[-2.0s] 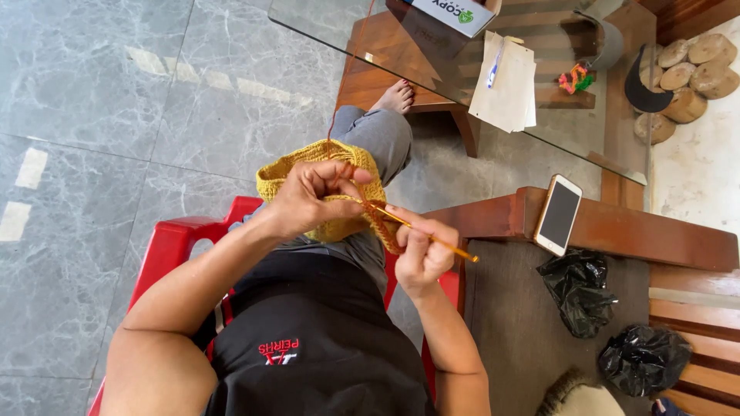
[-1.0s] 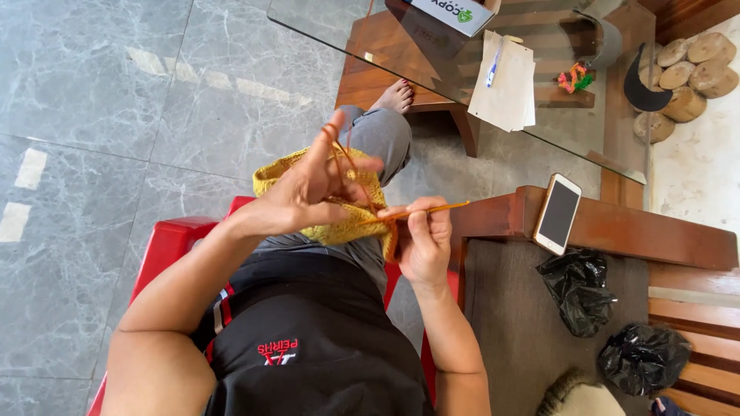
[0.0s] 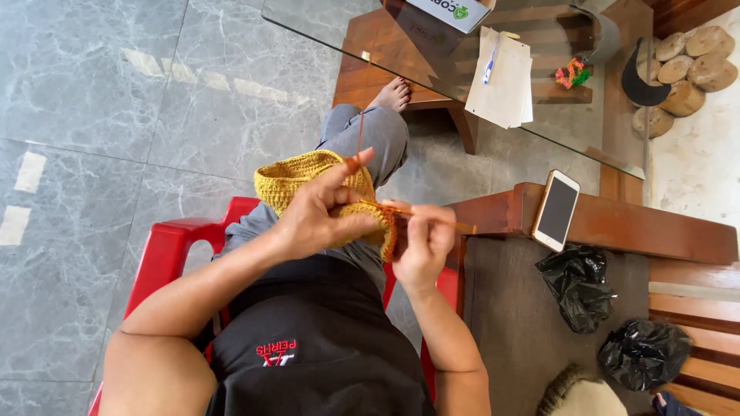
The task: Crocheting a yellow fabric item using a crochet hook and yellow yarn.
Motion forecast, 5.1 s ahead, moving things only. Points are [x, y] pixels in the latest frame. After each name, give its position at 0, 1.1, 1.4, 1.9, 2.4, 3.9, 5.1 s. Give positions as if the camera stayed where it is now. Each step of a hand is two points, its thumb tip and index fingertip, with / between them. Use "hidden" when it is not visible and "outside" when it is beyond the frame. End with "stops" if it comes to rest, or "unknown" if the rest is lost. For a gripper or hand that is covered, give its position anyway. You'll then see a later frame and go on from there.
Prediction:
yellow crocheted fabric piece: [318, 187] [315, 207] [314, 207] [320, 213] [341, 224] [314, 215] [337, 237]
gold crochet hook: [419, 215] [423, 228] [419, 220] [416, 224] [419, 214] [382, 232] [417, 235]
rust-orange yarn strand: [354, 162] [346, 174] [347, 179] [350, 185] [316, 143] [346, 174] [327, 148]
left hand: [375, 229]/[370, 155] [362, 226]/[375, 180] [363, 231]/[375, 188] [366, 232]/[376, 207] [334, 180]/[321, 180] [366, 221]/[371, 173] [350, 179]/[346, 172]
right hand: [414, 210]/[413, 210] [425, 229]/[423, 226] [426, 221]/[423, 217] [414, 223]/[409, 219] [425, 211]/[422, 212] [382, 242]/[377, 237] [419, 233]/[419, 232]

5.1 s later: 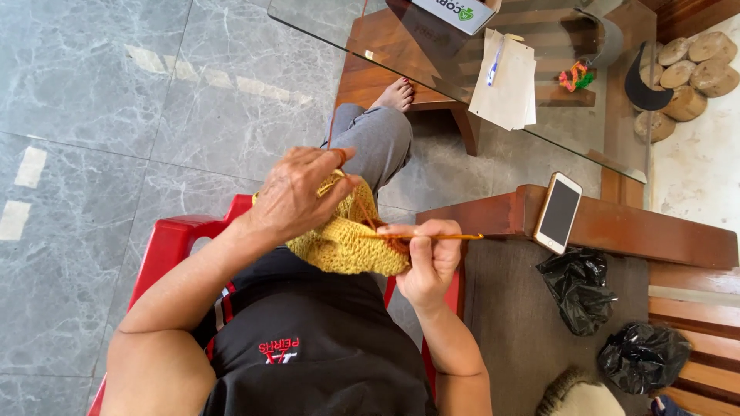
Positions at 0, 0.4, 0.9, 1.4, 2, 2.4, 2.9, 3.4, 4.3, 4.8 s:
yellow crocheted fabric piece: [341, 237] [343, 242] [330, 239] [331, 242] [335, 244] [323, 255] [325, 256] [338, 253] stops
gold crochet hook: [421, 236] [432, 236] [391, 232] [429, 235] [387, 228] [423, 260] [429, 239] [423, 223] [408, 239] [438, 233]
rust-orange yarn strand: [332, 148] [353, 173] [356, 174] [348, 176] [357, 180] [346, 180] [347, 185] [342, 172] [360, 181] [352, 180]
left hand: [354, 179]/[351, 172] [351, 219]/[382, 185] [375, 232]/[383, 168] [372, 224]/[379, 176] [378, 220]/[380, 182] [359, 233]/[371, 198] [364, 236]/[368, 210] [348, 206]/[352, 204] [377, 242]/[387, 182] [370, 228]/[379, 189]
right hand: [423, 234]/[422, 232] [431, 237]/[432, 233] [395, 237]/[389, 243] [430, 233]/[431, 233] [388, 230]/[385, 231] [426, 257]/[402, 243] [437, 238]/[436, 239] [431, 220]/[426, 221] [411, 242]/[403, 245] [447, 236]/[444, 234]

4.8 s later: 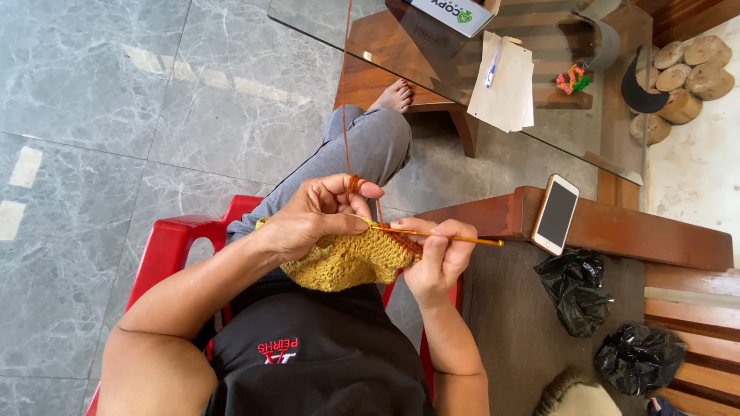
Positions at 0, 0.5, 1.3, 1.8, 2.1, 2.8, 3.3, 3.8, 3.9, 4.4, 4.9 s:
gold crochet hook: [437, 235] [390, 240] [418, 227] [424, 232] [431, 241] [440, 255] [422, 225] [422, 233] [422, 242] [393, 243] [411, 258]
left hand: [370, 229]/[379, 190] [371, 222]/[373, 194] [383, 238]/[383, 215] [339, 200]/[360, 214] [382, 239]/[380, 164] [368, 234]/[376, 186] [375, 243]/[385, 206] [344, 228]/[367, 207] [369, 255]/[384, 188] [384, 238]/[375, 180] [373, 233]/[374, 186]
right hand: [447, 237]/[444, 235] [392, 252]/[386, 249] [425, 225]/[425, 224] [435, 229]/[435, 229] [431, 240]/[435, 239] [446, 255]/[439, 257] [434, 223]/[430, 221] [434, 231]/[429, 230] [427, 242]/[430, 240] [384, 245]/[389, 245] [411, 267]/[412, 260]

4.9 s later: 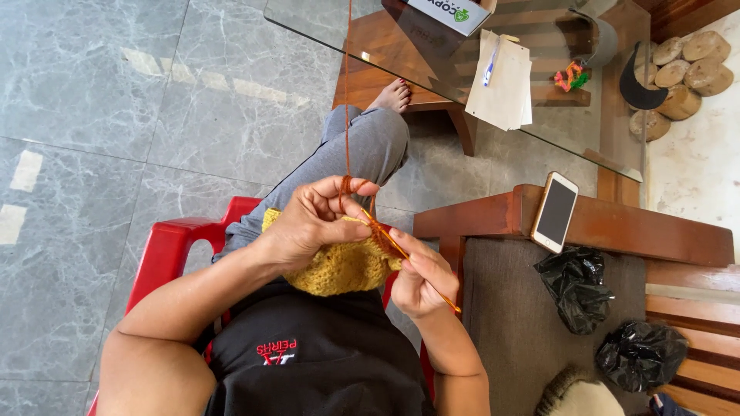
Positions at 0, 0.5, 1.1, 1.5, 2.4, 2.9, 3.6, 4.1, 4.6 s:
yellow crocheted fabric piece: [335, 263] [324, 269] [338, 271] [331, 191] [330, 162] [340, 170] [333, 164] [351, 185] [357, 197]
gold crochet hook: [409, 259] [426, 273] [414, 228] [383, 125] [374, 180] [344, 150] [402, 203] [416, 218] [412, 234]
rust-orange yarn strand: [346, 183] [343, 188] [344, 193] [266, 106] [320, 134] [311, 133] [326, 133] [327, 138] [328, 177]
left hand: [371, 234]/[372, 187] [355, 242]/[365, 206] [377, 231]/[380, 216] [307, 134]/[282, 149] [349, 183]/[346, 182] [318, 170]/[320, 174] [369, 203]/[368, 198] [344, 160]/[346, 159] [332, 183]/[309, 182]
right hand: [409, 268]/[411, 260] [437, 281]/[437, 274] [408, 225]/[408, 224] [409, 198]/[410, 181] [376, 204]/[369, 200] [407, 203]/[408, 184] [393, 207]/[384, 179] [396, 208]/[391, 198] [399, 227]/[392, 221]

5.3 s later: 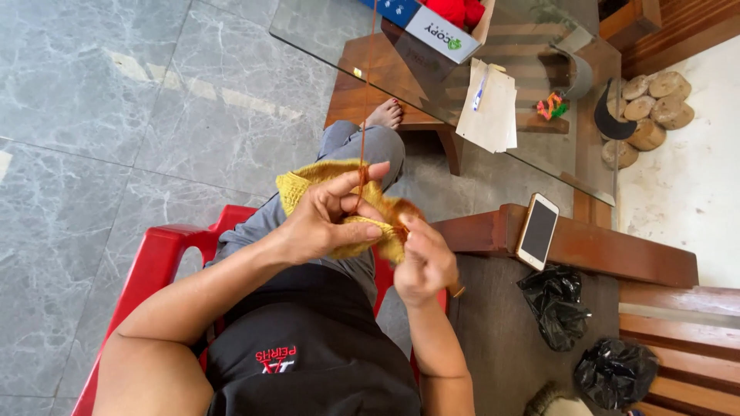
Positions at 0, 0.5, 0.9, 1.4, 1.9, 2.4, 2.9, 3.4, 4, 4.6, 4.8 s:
yellow crocheted fabric piece: [347, 208] [341, 242] [330, 248] [335, 256] [347, 260] [343, 265] [338, 266] [339, 268] [334, 274] stops
gold crochet hook: [422, 248] [434, 227] [391, 246] [413, 249] [432, 242] [402, 247] [441, 270] [397, 244] [408, 278] [426, 246] [418, 236]
rust-orange yarn strand: [363, 173] [354, 171] [361, 184] [358, 189] [331, 176] [344, 167] [353, 174] [357, 189] [350, 182] [356, 196] [359, 197]
left hand: [379, 236]/[384, 165] [365, 225]/[379, 173] [374, 233]/[382, 188] [379, 239]/[383, 198] [344, 181]/[318, 192] [388, 252]/[357, 150] [370, 247]/[379, 164] [383, 246]/[381, 178] [368, 233]/[378, 178] [375, 243]/[383, 201] [385, 247]/[390, 198]
right hand: [407, 239]/[406, 236] [439, 226]/[429, 226] [387, 253]/[383, 252] [403, 241]/[405, 241] [433, 240]/[429, 239] [399, 252]/[399, 246] [441, 269]/[432, 267] [393, 245]/[393, 238] [401, 274]/[399, 269] [427, 247]/[426, 243] [421, 237]/[417, 234]

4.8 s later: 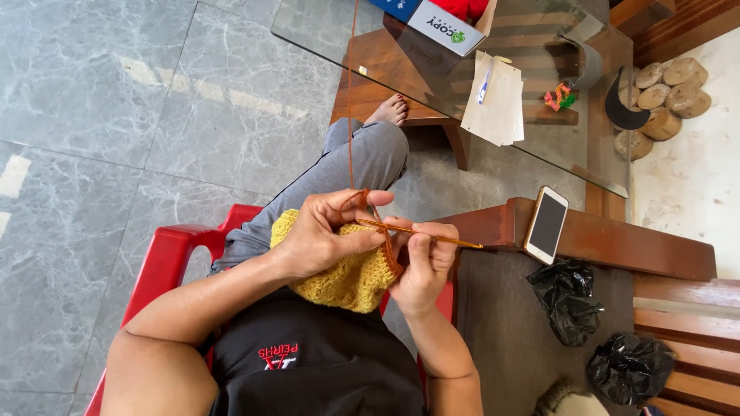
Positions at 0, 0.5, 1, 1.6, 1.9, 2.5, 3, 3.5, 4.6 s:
gold crochet hook: [420, 233] [426, 230] [429, 232] [426, 252] [446, 234] [391, 248] [422, 252] [435, 240] [443, 259]
rust-orange yarn strand: [360, 195] [350, 197] [353, 172] [364, 185] [358, 185] [360, 190] [357, 199] [286, 156] [359, 188]
left hand: [386, 245]/[391, 196] [378, 240]/[380, 228] [334, 221]/[381, 168] [385, 257]/[394, 178] [375, 245]/[386, 185] [381, 242]/[387, 194] [384, 249]/[384, 215] [343, 193]/[333, 208] [380, 249]/[387, 186]
right hand: [422, 234]/[418, 231] [421, 228]/[414, 228] [431, 230]/[425, 230] [417, 252]/[420, 250] [451, 235]/[444, 232] [383, 248]/[386, 253] [412, 247]/[416, 244] [430, 238]/[432, 238] [434, 256]/[436, 258]

